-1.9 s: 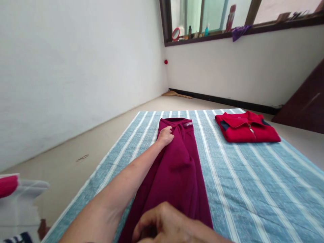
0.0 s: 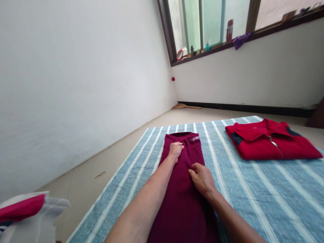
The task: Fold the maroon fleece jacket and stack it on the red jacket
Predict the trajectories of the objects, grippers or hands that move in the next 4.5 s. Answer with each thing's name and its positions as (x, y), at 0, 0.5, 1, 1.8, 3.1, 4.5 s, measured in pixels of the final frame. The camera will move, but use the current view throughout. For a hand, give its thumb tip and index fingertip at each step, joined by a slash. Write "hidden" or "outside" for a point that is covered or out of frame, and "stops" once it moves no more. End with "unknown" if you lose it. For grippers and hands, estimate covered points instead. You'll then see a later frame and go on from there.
maroon fleece jacket: (181, 189) (182, 185) (180, 180) (182, 189) (186, 190) (185, 195)
left hand: (183, 141)/(183, 142) (180, 138)/(179, 139) (181, 137)/(179, 136) (180, 149)/(181, 146) (175, 162)/(174, 161) (186, 165)/(187, 156)
right hand: (190, 169)/(190, 170) (193, 169)/(192, 172) (193, 170)/(192, 172) (192, 168)/(193, 172) (182, 175)/(183, 170) (202, 184)/(200, 189)

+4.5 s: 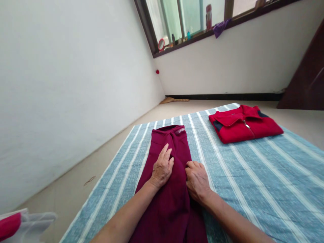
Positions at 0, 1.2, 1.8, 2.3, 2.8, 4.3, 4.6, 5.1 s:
maroon fleece jacket: (171, 186) (167, 200) stops
left hand: (172, 158)/(173, 149) (179, 152)/(175, 143) (180, 148)/(177, 141) (175, 163)/(173, 152) outside outside (161, 242)/(159, 209) outside/(164, 208)
right hand: (187, 173)/(186, 178) (176, 194)/(179, 171) (165, 179)/(171, 160) (170, 181)/(178, 162) (173, 180)/(179, 161) (157, 211)/(164, 183) (156, 186)/(163, 166) (157, 173)/(164, 157)

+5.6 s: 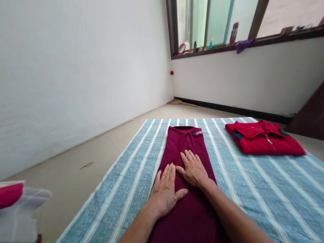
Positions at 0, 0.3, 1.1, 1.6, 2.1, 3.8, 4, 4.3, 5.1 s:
left hand: (186, 189)/(175, 167) (189, 189)/(177, 167) (187, 192)/(177, 169) (182, 214)/(177, 190) (186, 229)/(189, 229) (86, 206)/(82, 207) (133, 222)/(134, 212) outside outside
right hand: (177, 165)/(181, 153) (177, 166)/(183, 153) (182, 172)/(186, 157) unknown

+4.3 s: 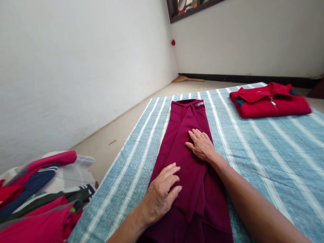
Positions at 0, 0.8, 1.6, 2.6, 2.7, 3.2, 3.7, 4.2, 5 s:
left hand: (178, 186)/(181, 184) (185, 186)/(189, 189) (182, 183)/(185, 188) (184, 184)/(187, 187) (182, 181)/(186, 185) (186, 186)/(186, 188) (183, 185)/(187, 185) (184, 185)/(187, 184) (185, 184)/(188, 187)

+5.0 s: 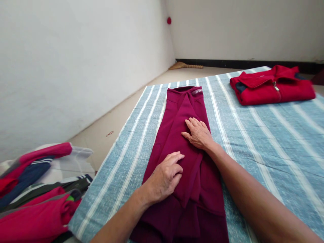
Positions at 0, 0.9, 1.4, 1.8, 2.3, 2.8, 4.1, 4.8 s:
left hand: (180, 173)/(183, 176) (178, 212)/(183, 203) (188, 218)/(195, 211) (189, 217)/(196, 210) (193, 218)/(197, 208) (193, 221)/(198, 211) outside/(176, 221) outside/(175, 219)
right hand: (182, 132)/(186, 120) (191, 137)/(190, 131) (228, 235)/(221, 231) (228, 229)/(217, 228) (244, 237)/outside outside outside/(184, 227) outside/(177, 240)

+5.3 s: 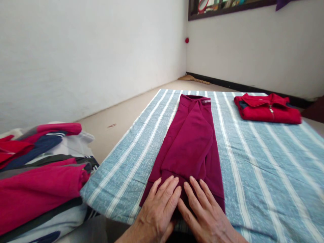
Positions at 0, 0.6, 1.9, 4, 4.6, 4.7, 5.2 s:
maroon fleece jacket: (190, 147) (190, 147) (188, 147) (195, 115) (190, 120) stops
left hand: (166, 213)/(182, 190) (165, 210)/(183, 186) (171, 197)/(182, 184) (186, 117)/(190, 120) (186, 117)/(188, 118) (186, 116)/(188, 118) (168, 110)/(170, 115)
right hand: (185, 218)/(176, 198) (188, 208)/(178, 192) (188, 198)/(182, 198) (216, 127)/(197, 131) (210, 124)/(198, 131) stops

